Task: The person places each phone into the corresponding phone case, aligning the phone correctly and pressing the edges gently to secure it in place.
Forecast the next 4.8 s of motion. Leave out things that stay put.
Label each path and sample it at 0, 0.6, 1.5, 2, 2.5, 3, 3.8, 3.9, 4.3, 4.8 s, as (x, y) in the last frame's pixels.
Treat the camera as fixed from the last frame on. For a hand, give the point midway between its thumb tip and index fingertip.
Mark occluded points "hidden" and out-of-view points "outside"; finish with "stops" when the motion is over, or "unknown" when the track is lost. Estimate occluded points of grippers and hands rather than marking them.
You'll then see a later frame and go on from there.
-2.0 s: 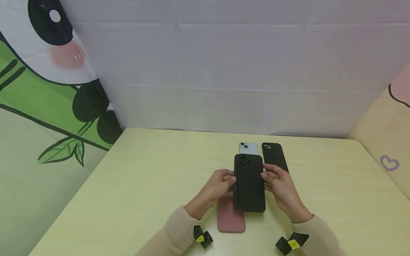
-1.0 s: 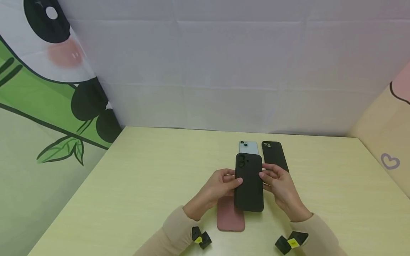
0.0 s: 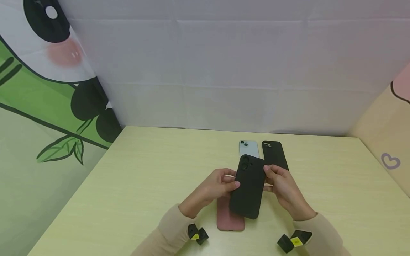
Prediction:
dark phone in black case: (248, 186) (254, 176) (251, 175) (248, 179) (248, 179) (249, 180) (246, 176) (245, 176) (243, 176) (248, 174)
left hand: (234, 180) (234, 182) (225, 171) (221, 169) (221, 169) (222, 168) (217, 161) (216, 161) (215, 162) (219, 163)
right hand: (255, 169) (265, 163) (265, 158) (259, 158) (262, 160) (264, 162) (263, 162) (262, 163) (261, 163) (265, 160)

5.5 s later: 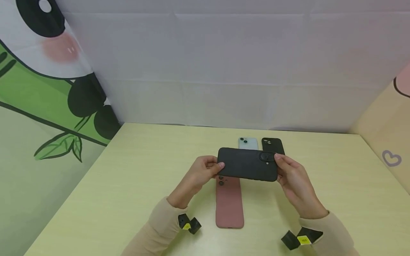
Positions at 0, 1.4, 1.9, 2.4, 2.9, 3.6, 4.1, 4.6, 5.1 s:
dark phone in black case: (248, 164) (248, 167) (246, 160) (240, 167) (233, 160) (225, 147) (223, 151) stops
left hand: (218, 165) (227, 177) (227, 172) (224, 163) (217, 146) (211, 136) (211, 145) (208, 148) (209, 152)
right hand: (266, 155) (258, 161) (247, 171) (245, 174) (237, 165) (230, 156) (227, 161) stops

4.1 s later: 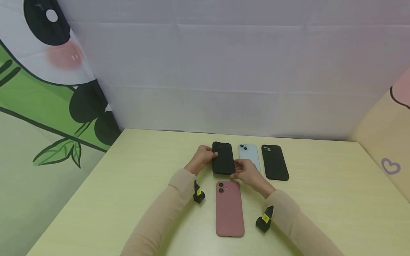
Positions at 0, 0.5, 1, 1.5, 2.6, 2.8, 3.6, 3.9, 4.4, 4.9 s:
left hand: (210, 152) (208, 155) (209, 159) (213, 157) (235, 152) (240, 155) (245, 158) (245, 158) (243, 157) (244, 162)
right hand: (227, 168) (225, 169) (225, 171) (227, 177) (266, 156) (269, 157) (268, 164) stops

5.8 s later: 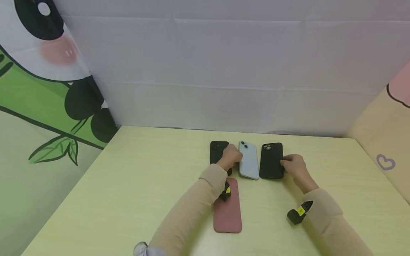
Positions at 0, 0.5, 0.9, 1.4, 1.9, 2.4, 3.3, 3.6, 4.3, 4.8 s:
light blue phone: (249, 160) (247, 164) (246, 160) (245, 156) (246, 155) (248, 156) (245, 164) (244, 165) (246, 173) hidden
black phone case: (272, 161) (273, 164) (273, 161) (270, 158) (267, 156) (266, 155) (259, 163) (258, 164) (259, 164) (256, 162)
left hand: (232, 155) (232, 157) (229, 153) (230, 150) (233, 149) (236, 150) (239, 157) stops
right hand: (276, 160) (277, 163) (278, 161) (275, 158) (272, 156) (270, 154) (263, 161) stops

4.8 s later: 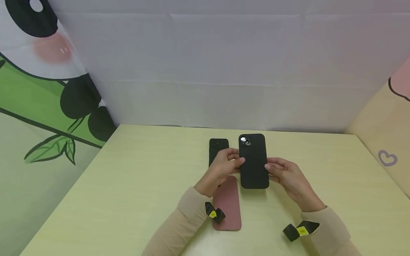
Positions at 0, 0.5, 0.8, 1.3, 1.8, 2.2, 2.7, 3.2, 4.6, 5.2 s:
black phone case: (254, 161) (251, 156) (252, 157) (249, 156) (249, 153) (250, 154) (254, 149) (257, 150) (256, 157) (253, 164)
left hand: (237, 156) (235, 152) (236, 153) (233, 151) (232, 149) (233, 150) (232, 139) (228, 136) (227, 144) (230, 142)
right hand: (259, 164) (252, 173) (253, 172) (252, 170) (248, 170) (249, 171) (257, 163) (258, 163) (266, 158) (264, 161)

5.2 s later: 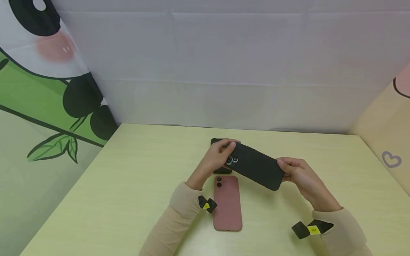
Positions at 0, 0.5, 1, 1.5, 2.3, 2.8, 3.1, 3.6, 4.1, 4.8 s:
black phone case: (254, 166) (253, 170) (253, 170) (253, 171) (256, 162) (254, 175) (258, 174) (267, 160) (266, 164) (279, 177)
left hand: (231, 143) (229, 146) (229, 146) (231, 146) (227, 145) (229, 150) (234, 152) (249, 168) (248, 170) (260, 187)
right hand: (266, 163) (264, 166) (264, 168) (264, 172) (264, 167) (254, 176) (257, 172) (267, 161) (269, 160) (288, 157)

